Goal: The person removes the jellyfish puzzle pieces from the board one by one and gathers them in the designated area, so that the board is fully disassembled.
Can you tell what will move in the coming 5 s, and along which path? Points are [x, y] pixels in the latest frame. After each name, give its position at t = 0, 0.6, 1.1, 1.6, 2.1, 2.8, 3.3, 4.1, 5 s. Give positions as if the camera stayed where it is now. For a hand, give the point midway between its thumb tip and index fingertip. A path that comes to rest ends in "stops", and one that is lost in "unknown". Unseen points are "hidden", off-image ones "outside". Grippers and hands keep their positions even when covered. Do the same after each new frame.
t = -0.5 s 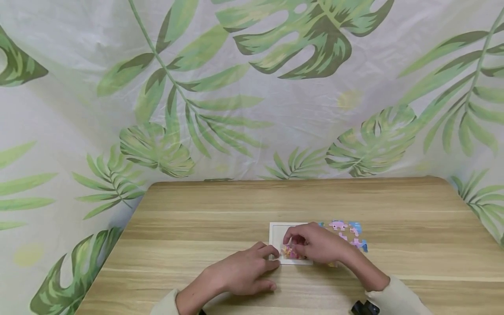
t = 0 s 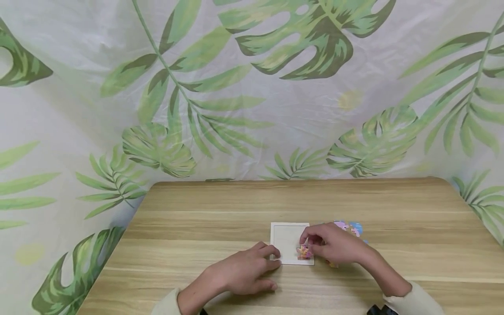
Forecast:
orange and pink puzzle piece: [304, 252] [328, 256] [346, 259] [349, 261] [346, 260] [345, 261] [345, 259] [348, 261] hidden
right hand: [295, 245] [318, 249] [334, 251] [337, 256] [336, 255] [333, 254] [334, 253] [336, 256] [308, 247]

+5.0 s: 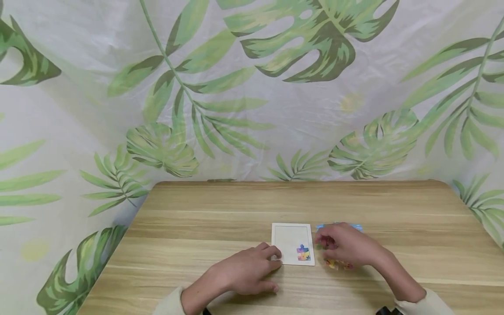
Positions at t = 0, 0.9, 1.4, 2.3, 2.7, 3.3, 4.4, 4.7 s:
purple, blue and yellow corner puzzle piece: [303, 254] [303, 254] [304, 255] [305, 255] [311, 255] [340, 260] [372, 264] [369, 262]
left hand: [269, 278] [281, 276] stops
right hand: [309, 248] [291, 251] [293, 255] [294, 248] [300, 249] [331, 254] [358, 257] [357, 256]

